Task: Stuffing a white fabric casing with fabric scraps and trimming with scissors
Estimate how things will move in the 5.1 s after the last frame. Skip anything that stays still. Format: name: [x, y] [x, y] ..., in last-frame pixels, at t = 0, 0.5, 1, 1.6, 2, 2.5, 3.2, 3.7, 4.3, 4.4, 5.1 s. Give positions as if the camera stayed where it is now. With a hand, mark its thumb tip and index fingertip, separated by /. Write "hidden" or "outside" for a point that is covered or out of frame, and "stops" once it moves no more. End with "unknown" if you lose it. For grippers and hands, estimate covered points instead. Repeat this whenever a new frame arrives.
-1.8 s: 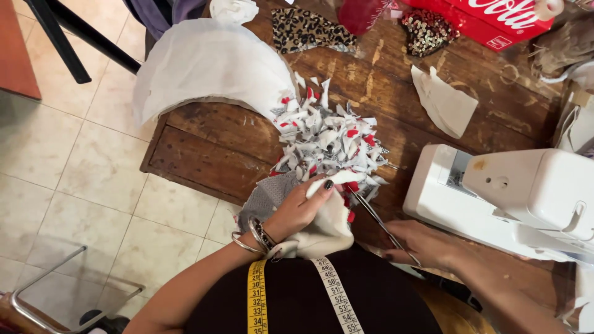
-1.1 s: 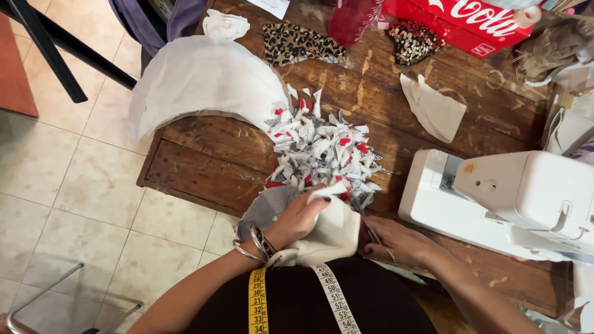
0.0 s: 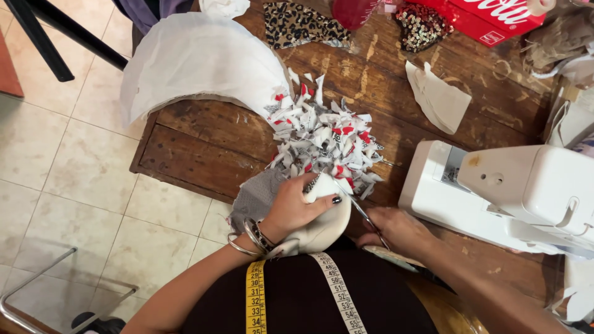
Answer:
metal scissors: [366, 217] [359, 201] [361, 215] [357, 212] [362, 222] [368, 226] [360, 206] [365, 220] [369, 218] [364, 218] [395, 184]
layered white and patterned fabric: [317, 215] [323, 214] [322, 219] [323, 216] [327, 216] [326, 218] [326, 220] [322, 228] [325, 230] [323, 229] [320, 220]
left hand: [335, 199]/[326, 183] [331, 191]/[333, 189] [334, 195]/[335, 184] [335, 191]/[337, 177] [332, 189]/[334, 180] [336, 198]/[334, 192] [333, 205]/[334, 204] [339, 213]/[336, 207] [335, 220]/[330, 214] [337, 220]/[332, 214] [330, 204]/[329, 195]
right hand: [359, 245]/[370, 227] [358, 242]/[362, 228] [358, 248]/[362, 226] [352, 245]/[352, 226] [354, 247]/[354, 230] [355, 248]/[358, 212] [358, 237]/[364, 224] [371, 255]/[375, 220] [378, 261]/[384, 223] [377, 263]/[382, 222] [368, 230]/[366, 190]

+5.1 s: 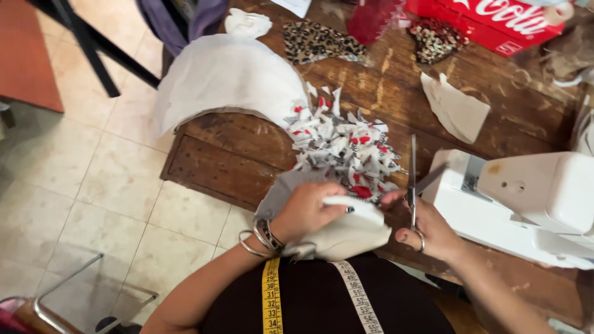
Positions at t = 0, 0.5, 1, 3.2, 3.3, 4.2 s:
metal scissors: [413, 193] [417, 131] [418, 128] hidden hidden [372, 229]
layered white and patterned fabric: [339, 227] [314, 184] [297, 177] [259, 223] [269, 216] [338, 223]
left hand: [349, 212]/[347, 203] [269, 194]/[261, 151] [224, 199]/[207, 149] [261, 254]/[243, 192] [262, 251]/[252, 193] [342, 219]/[344, 196]
right hand: [387, 238]/[383, 199] [360, 164]/[372, 156] [365, 150]/[376, 142] unknown

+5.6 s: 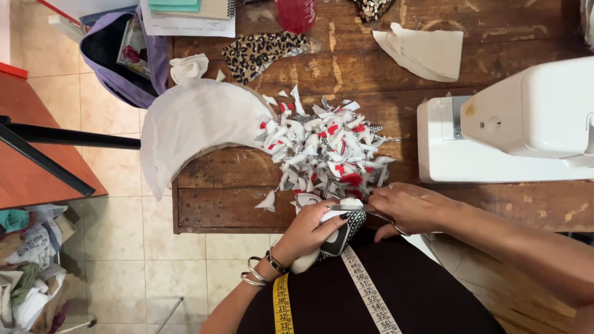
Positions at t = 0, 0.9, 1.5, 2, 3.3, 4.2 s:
metal scissors: [368, 210] [371, 213] [375, 214] [383, 207] [362, 210] [354, 217]
left hand: [346, 217]/[340, 220] [336, 211]/[341, 215] [336, 212]/[339, 216] [334, 217]/[339, 209] [339, 222]/[336, 229] [329, 222]/[326, 208]
right hand: [375, 242]/[377, 211] [380, 246]/[380, 214] [383, 246]/[392, 222] [393, 245]/[395, 211] [380, 245]/[381, 211] [356, 250]/[353, 212]

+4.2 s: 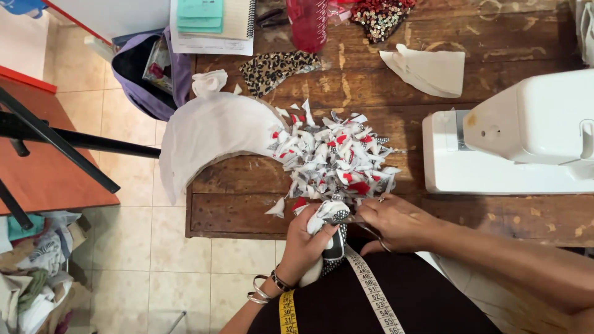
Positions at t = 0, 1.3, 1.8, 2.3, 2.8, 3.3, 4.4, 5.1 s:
metal scissors: [360, 223] [372, 217] [365, 221] [374, 228] [377, 223] [375, 228] [372, 228] [384, 211]
left hand: [335, 225]/[333, 212] [337, 220]/[341, 215] [345, 224]/[340, 228] [345, 224]/[341, 230] [345, 223]/[340, 233] [350, 227]/[335, 237] [349, 223]/[342, 231] [324, 226]/[318, 208]
right hand: [361, 255]/[359, 218] [386, 252]/[381, 213] [379, 253]/[375, 215] [378, 256]/[385, 228] [381, 254]/[384, 224] [381, 252]/[384, 226] [389, 254]/[395, 228] [385, 244]/[388, 212]

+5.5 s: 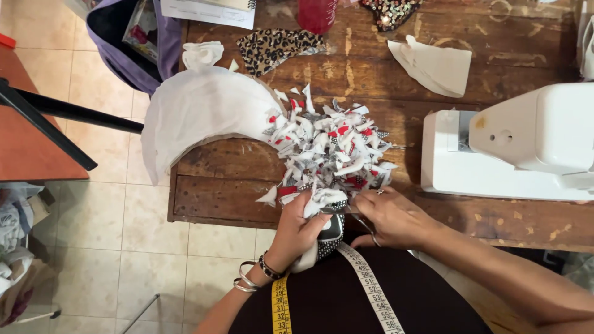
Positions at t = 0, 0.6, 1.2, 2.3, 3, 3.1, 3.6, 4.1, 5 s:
metal scissors: [351, 211] [353, 213] [378, 204] [370, 217] [369, 224] [370, 219] [374, 225] [377, 223] [364, 218]
layered white and patterned fabric: [325, 227] [332, 226] [332, 224] [333, 233] [340, 236] [341, 233] [340, 237] [344, 235] [344, 230]
left hand: [328, 209]/[323, 203] [338, 212]/[330, 214] [328, 203]/[327, 186] [337, 214]/[341, 217] [346, 221]/[346, 224] [344, 218]/[345, 223] [345, 220]/[346, 217] [347, 219]/[347, 221] [348, 214]/[329, 228]
right hand: [351, 252]/[354, 207] [350, 246]/[357, 217] [386, 244]/[394, 217] [377, 251]/[380, 218] [378, 254]/[381, 221] [378, 254]/[374, 215] [388, 255]/[394, 228] [389, 254]/[394, 226] [380, 251]/[379, 221]

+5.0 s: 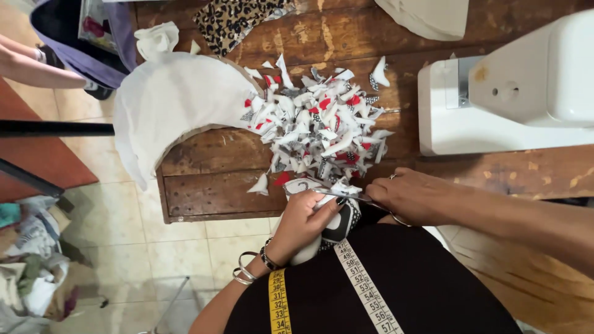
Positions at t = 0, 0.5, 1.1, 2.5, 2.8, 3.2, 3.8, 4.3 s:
metal scissors: [359, 198] [351, 175] [374, 149] [318, 222] [323, 224] [323, 220] [325, 217] [323, 223]
layered white and patterned fabric: [334, 219] [334, 213] [319, 221] [278, 263] [286, 247] [297, 236] [296, 245] [294, 239]
left hand: [336, 201]/[319, 218] [344, 198]/[324, 206] [334, 198]/[319, 206] [309, 250]/[296, 251] [339, 245]/[333, 232] [362, 233]/[353, 219] [346, 248]/[343, 240] [347, 244]/[347, 239]
right hand: [378, 230]/[376, 199] [380, 218]/[377, 210] [389, 182]/[374, 165] [344, 223]/[345, 219] [345, 224]/[350, 221] [348, 199]/[355, 202] [345, 194]/[350, 207] [343, 200]/[344, 203]

